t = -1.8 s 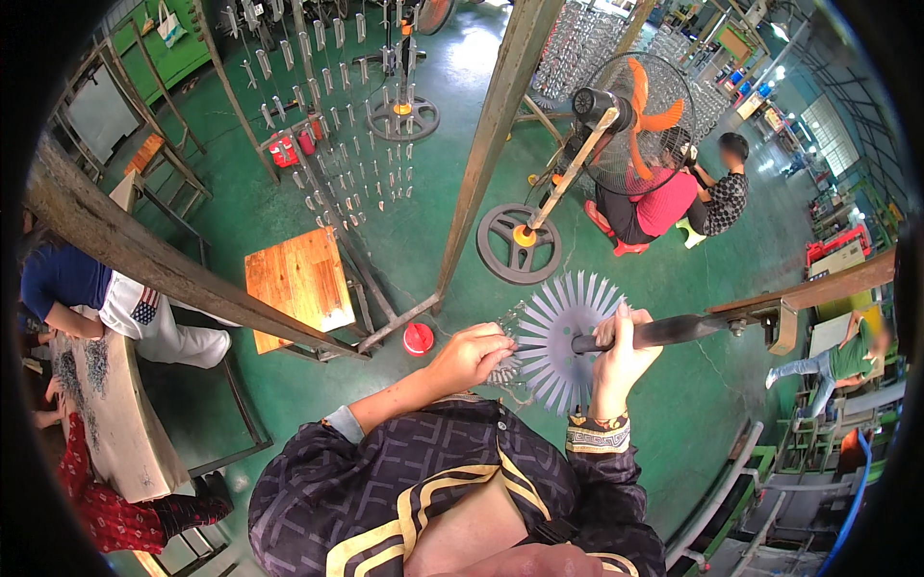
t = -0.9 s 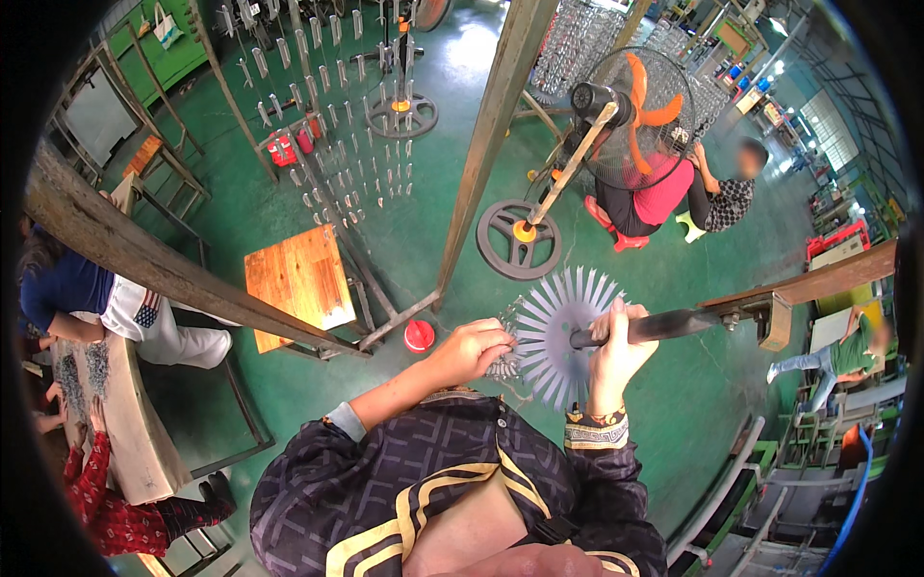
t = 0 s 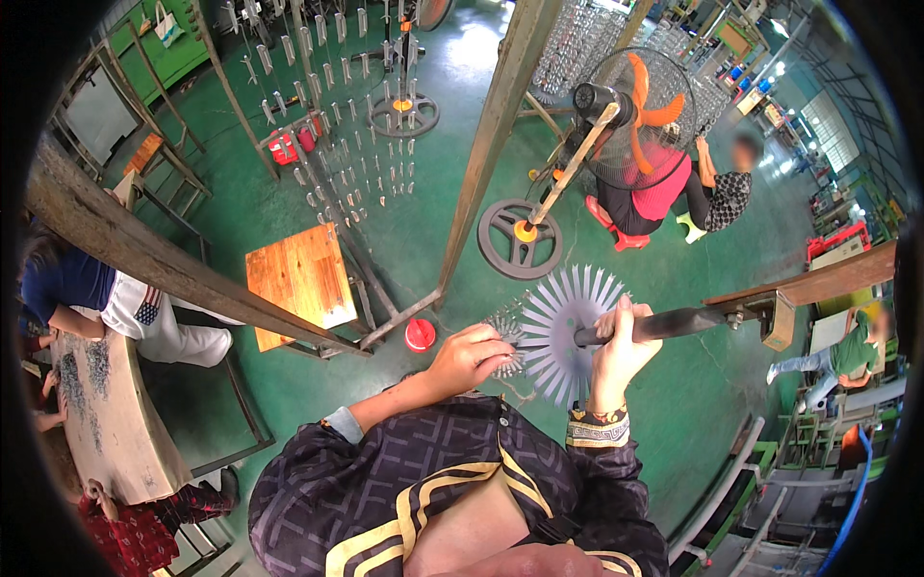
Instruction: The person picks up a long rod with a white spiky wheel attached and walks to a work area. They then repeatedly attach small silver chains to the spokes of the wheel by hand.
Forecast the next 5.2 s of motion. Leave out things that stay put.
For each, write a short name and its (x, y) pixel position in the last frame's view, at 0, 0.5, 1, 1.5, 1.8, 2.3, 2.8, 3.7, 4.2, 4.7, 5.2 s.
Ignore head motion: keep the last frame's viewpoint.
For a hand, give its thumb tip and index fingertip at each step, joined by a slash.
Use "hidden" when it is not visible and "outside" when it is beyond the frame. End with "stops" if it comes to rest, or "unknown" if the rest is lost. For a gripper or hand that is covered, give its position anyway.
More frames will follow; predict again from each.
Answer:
long rod with spiky wheels and copper hook: (591, 336) (590, 335) (589, 333) (591, 333) (592, 333) (589, 334) (588, 334) (586, 334) (629, 325) (625, 322) (621, 328)
left hand: (506, 360)/(508, 352) (506, 359)/(511, 353) (506, 360)/(511, 354) (507, 352)/(511, 346) (511, 373)/(511, 355) (514, 369)/(518, 362) (504, 362)/(506, 357) (504, 350)/(506, 346) (624, 347)/(636, 306) (621, 342)/(626, 314) (612, 344)/(621, 322)

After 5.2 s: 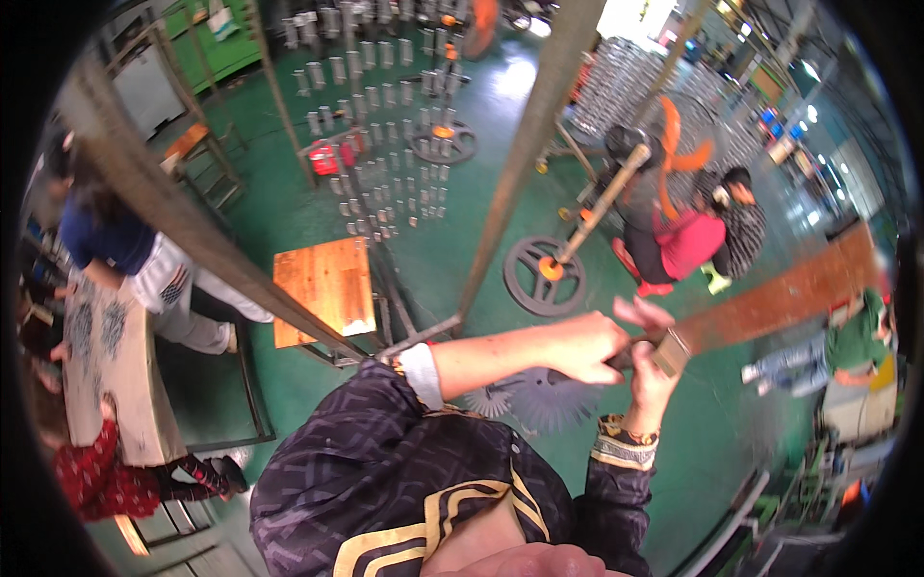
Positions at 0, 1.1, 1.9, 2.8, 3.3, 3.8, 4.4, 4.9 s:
long rod with spiky wheels and copper hook: (621, 361) (584, 374) (596, 369) (594, 368) (595, 377) (597, 382) stops
small silver chain: hidden hidden hidden (502, 344) (526, 344) (532, 347) stops
left hand: (612, 377)/(623, 356) outside outside (478, 332)/(481, 323) (514, 373)/(516, 365) (521, 366)/(521, 359) (524, 358)/(522, 352) (527, 361)/(528, 352)
right hand: (633, 350)/(647, 306) (672, 312)/(666, 312) (691, 305)/(685, 307) (726, 300)/(715, 308) (745, 309)/(731, 319) (752, 320)/(738, 327) stops

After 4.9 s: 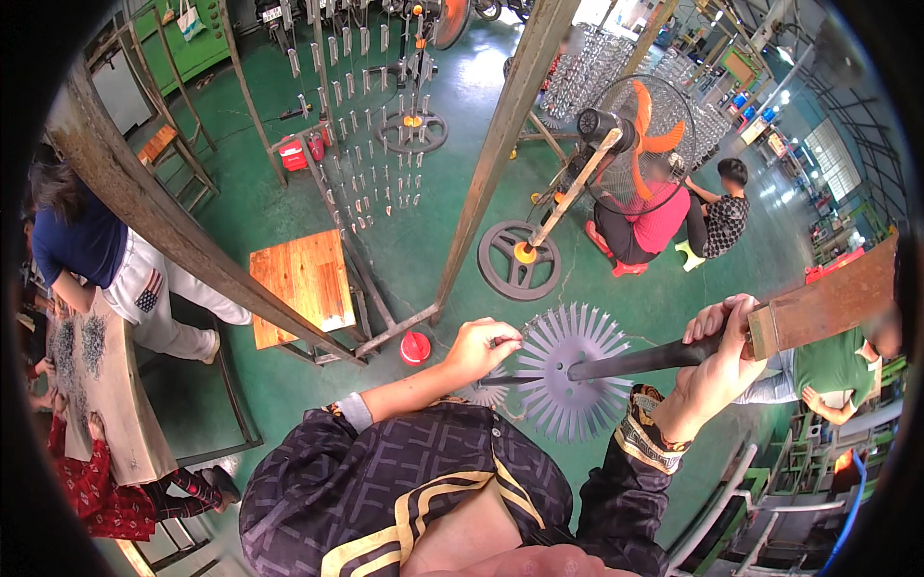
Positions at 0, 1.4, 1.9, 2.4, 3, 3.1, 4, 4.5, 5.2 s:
long rod with spiky wheels and copper hook: (601, 368) (609, 362) (627, 367) (602, 366) (616, 372) (614, 360) (640, 381) (644, 380) (575, 363)
small silver chain: hidden hidden (354, 169) (433, 307) hidden hidden (502, 370) (505, 377) hidden
right hand: (745, 297)/(731, 305) (720, 294)/(715, 292) (718, 296)/(711, 300) (716, 293)/(711, 287) (736, 302)/(724, 301) (718, 299)/(711, 295) (715, 312)/(709, 314) (718, 311)/(715, 316) (731, 301)/(724, 308)

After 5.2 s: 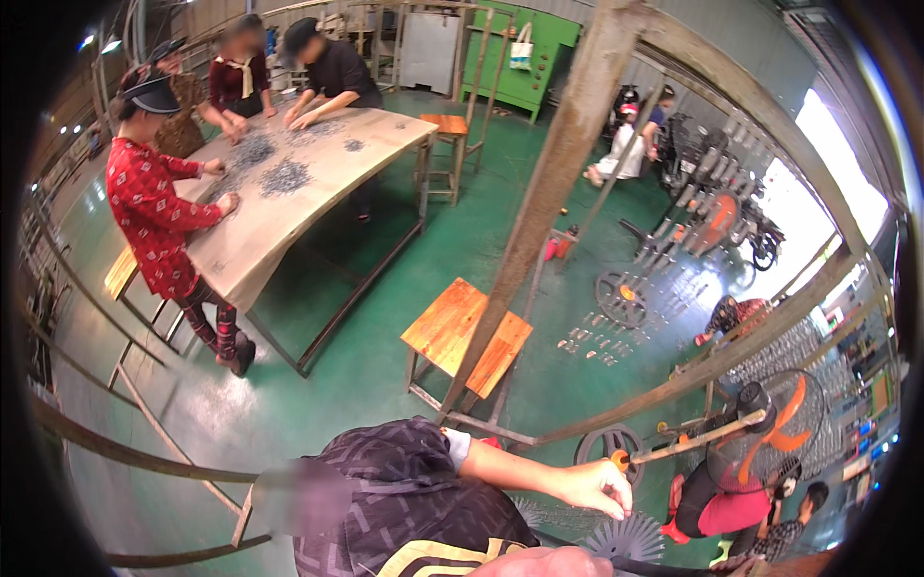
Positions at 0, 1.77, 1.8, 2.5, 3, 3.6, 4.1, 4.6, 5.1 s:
long rod with spiky wheels and copper hook: (625, 542) (661, 555) (661, 555) (649, 559) (648, 562) (649, 562) (653, 558) (661, 555) (661, 556)
small silver chain: hidden hidden hidden hidden hidden (623, 310) (643, 382) (617, 505) (602, 513)
left hand: (618, 519)/(626, 514) (590, 515)/(597, 511) (590, 515)/(596, 511) (704, 261)/(706, 253) (730, 111)/(708, 103) (736, 139)/(731, 131) (690, 328)/(695, 322) (602, 503)/(609, 499) (586, 518)/(591, 515)

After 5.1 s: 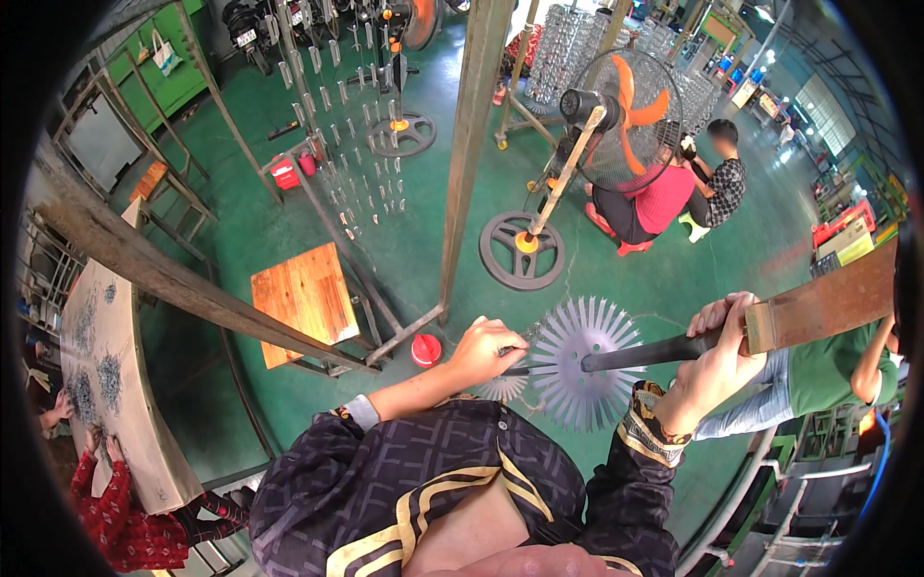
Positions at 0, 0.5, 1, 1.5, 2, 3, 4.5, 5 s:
long rod with spiky wheels and copper hook: (612, 359) (614, 367) (616, 374) (629, 382) (636, 378) (630, 370) (623, 366) (626, 377)
small silver chain: hidden hidden hidden hidden hidden (369, 204) (542, 344) hidden
left hand: (521, 353)/(522, 348) (522, 358)/(523, 350) (367, 133)/(366, 127) outside outside (315, 82)/(318, 60) (536, 360)/(537, 352) (297, 26)/(290, 16)

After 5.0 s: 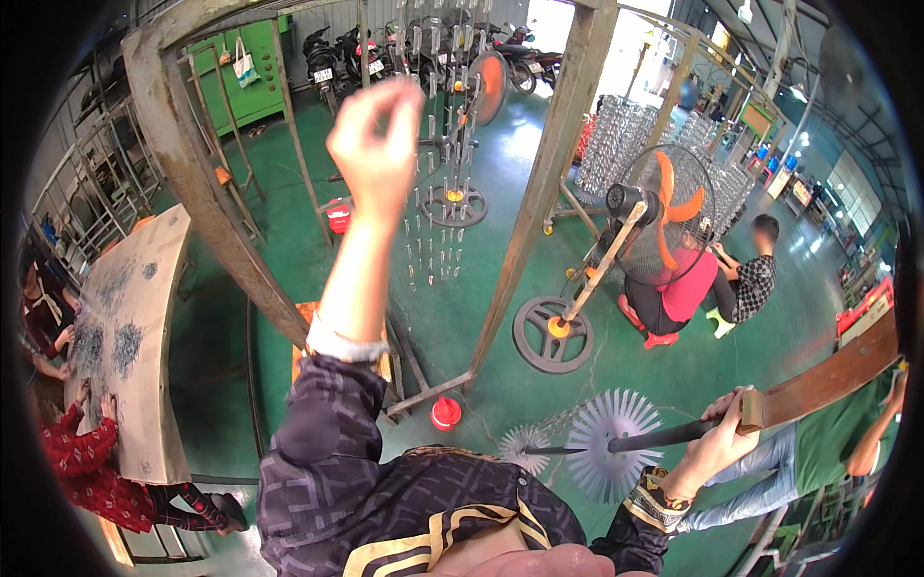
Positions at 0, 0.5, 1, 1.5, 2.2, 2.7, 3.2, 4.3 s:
long rod with spiky wheels and copper hook: (637, 441) (644, 441) (643, 450) (651, 431) (637, 419) (653, 433) (651, 428) hidden
small silver chain: hidden hidden hidden hidden (476, 318) (541, 406) (526, 407) (554, 407)
left hand: (409, 104)/(405, 93) outside outside outside (465, 226)/(467, 216) (529, 356)/(534, 349) (544, 384)/(548, 377) (545, 417)/(547, 410)
right hand: (739, 390)/(738, 388) (723, 396)/(724, 393) (698, 400)/(711, 380) (713, 376)/(718, 373) (726, 381)/(729, 378) (706, 391)/(718, 374) (716, 377)/(727, 387) unknown

